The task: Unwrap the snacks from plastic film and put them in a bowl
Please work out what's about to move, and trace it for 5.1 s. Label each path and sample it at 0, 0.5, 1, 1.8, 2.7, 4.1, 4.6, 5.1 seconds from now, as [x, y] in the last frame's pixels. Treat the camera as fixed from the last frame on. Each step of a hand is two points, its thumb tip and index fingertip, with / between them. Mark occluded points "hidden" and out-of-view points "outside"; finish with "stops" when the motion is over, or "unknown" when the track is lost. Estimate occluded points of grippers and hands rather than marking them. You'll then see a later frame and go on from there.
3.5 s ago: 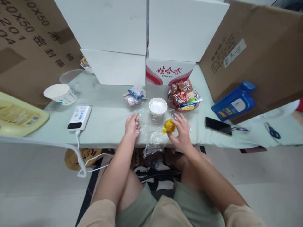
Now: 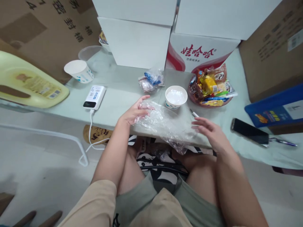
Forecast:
clear plastic film: [167, 125] [164, 128] [164, 123] [164, 118] [166, 119] [166, 119] [170, 118] [169, 120]
left hand: [150, 112]/[149, 96] [158, 113]/[159, 103] [167, 113]/[165, 113] [164, 116]/[162, 113] [159, 107]/[159, 112] [164, 111]/[160, 110] [167, 113]/[163, 109] [162, 118]/[162, 112]
right hand: [195, 123]/[194, 117] [170, 127]/[174, 127] [171, 117]/[175, 119] [174, 117]/[172, 116] [175, 123]/[177, 110] [175, 117]/[179, 110] [177, 117]/[176, 113] [177, 121]/[178, 111]

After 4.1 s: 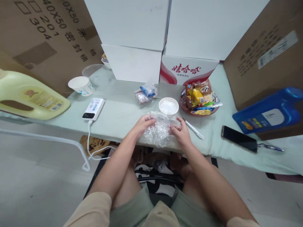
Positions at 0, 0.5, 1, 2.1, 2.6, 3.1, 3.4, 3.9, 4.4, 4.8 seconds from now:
clear plastic film: [160, 129] [164, 128] [163, 130] [171, 98] hidden hidden hidden [167, 99] stops
white paper bowl: [169, 107] [169, 107] [169, 107] [169, 107] [169, 107] [169, 107] [169, 107] [169, 107] [169, 107] [168, 98]
brown bowl of assorted snacks: [199, 100] [199, 100] [199, 100] [199, 100] [199, 100] [199, 100] [201, 99] [208, 102] [221, 94] [223, 87]
left hand: [158, 121]/[155, 121] [160, 123]/[157, 119] [156, 128]/[156, 122] [170, 100]/[170, 99] unknown
right hand: [168, 127]/[172, 120] [170, 127]/[169, 123] [170, 131]/[172, 121] [176, 126]/[173, 125] [175, 128]/[171, 127] [197, 123]/[192, 122] [202, 120]/[198, 113] [203, 116]/[204, 115] [214, 107]/[217, 106] [210, 110]/[213, 102]

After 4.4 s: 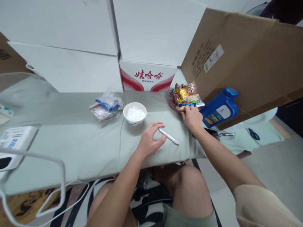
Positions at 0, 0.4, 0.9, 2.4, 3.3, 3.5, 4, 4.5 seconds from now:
white paper bowl: [135, 115] [136, 112] [136, 113] [180, 77] [180, 77] [180, 77] [180, 77] hidden
brown bowl of assorted snacks: [186, 99] [186, 92] [185, 92] [191, 100] [185, 91] [185, 86] [184, 82] [177, 75]
left hand: [163, 135]/[164, 128] [140, 123]/[140, 121] [139, 120]/[136, 115] [187, 71]/[186, 74] [152, 118]/[150, 121] [151, 115]/[149, 118] [148, 116]/[146, 119] [136, 113]/[137, 119]
right hand: [182, 112]/[185, 110] [180, 116]/[180, 107] [185, 109]/[184, 102] [185, 115]/[184, 117] [180, 110]/[181, 102] [181, 107]/[181, 99] [184, 102]/[181, 95] [172, 97]/[171, 89]

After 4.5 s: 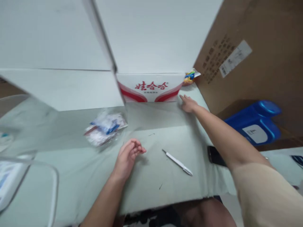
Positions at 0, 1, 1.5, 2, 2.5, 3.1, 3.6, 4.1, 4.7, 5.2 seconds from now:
white paper bowl with teal leaf print: hidden outside [120, 120] [151, 127] stops
clear plastic bowl: [12, 110] outside [156, 95] [180, 122] [182, 124] stops
blue snack packets: [107, 125] [107, 125] [107, 125] [107, 125] [102, 125] [112, 125] [148, 135] [131, 146] [128, 143] [139, 151]
clear plastic film: [107, 121] [107, 121] [107, 121] [107, 121] [101, 124] [110, 124] [147, 134] [136, 149] [130, 143] [141, 151]
white pen-shaped craft knife: [178, 163] [178, 163] [178, 163] [178, 163] [178, 163] [178, 163] [178, 163] [178, 163] [173, 159] [142, 179]
right hand: [183, 107]/[181, 96] outside/[0, 145] [135, 133]/[133, 125] [170, 135]/[167, 117] [100, 134]/[90, 122] [109, 137]/[104, 119] [141, 151]/[145, 132] [145, 173]/[137, 161] [177, 159]/[178, 161] [141, 173]/[142, 177]

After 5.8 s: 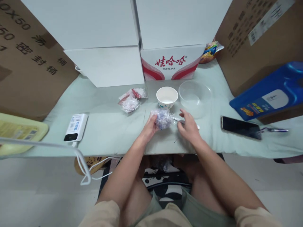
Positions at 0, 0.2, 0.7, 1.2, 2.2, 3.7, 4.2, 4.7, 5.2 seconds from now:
blue snack packets: [162, 119] [162, 119] [155, 116] [166, 122] [174, 122] [194, 100] [198, 99] stops
clear plastic film: [163, 119] [163, 116] [155, 128] [160, 131] [130, 124] [131, 117] [130, 115] [141, 134] [163, 131]
left hand: [157, 112]/[160, 112] [151, 109]/[162, 112] [156, 118]/[151, 108] [153, 118]/[156, 116] [117, 109]/[121, 105] [125, 107]/[129, 104] [125, 107]/[128, 106] [119, 111]/[130, 118] [148, 117]/[146, 118]
right hand: [178, 122]/[178, 111] [172, 125]/[169, 119] [171, 130]/[167, 126] [168, 121]/[171, 116] [174, 115]/[176, 113] [199, 94]/[196, 96] [195, 94]/[189, 92] [149, 123]/[152, 116] [185, 118]/[190, 107]

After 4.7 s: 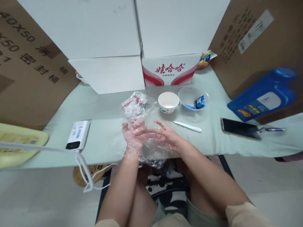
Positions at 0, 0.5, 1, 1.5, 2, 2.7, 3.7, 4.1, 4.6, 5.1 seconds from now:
clear plastic film: [147, 139] [167, 135] [162, 134] [163, 139] [165, 131] [172, 154] [161, 138] [159, 140] [159, 143] [161, 133]
left hand: [125, 118]/[136, 124] [153, 122]/[150, 123] [140, 125]/[131, 116] [142, 137]/[138, 138] [145, 117]/[142, 121] [139, 120]/[150, 122] [156, 129]/[157, 123] [151, 130]/[152, 129] [153, 133]/[153, 126] [145, 133]/[146, 123]
right hand: [155, 128]/[155, 121] [189, 121]/[192, 111] [191, 123]/[189, 120] [190, 128]/[191, 129] [191, 127]/[191, 121] [161, 130]/[163, 130] [168, 123]/[165, 122] [169, 129]/[167, 127] [173, 141]/[166, 144] [167, 133]/[167, 120]

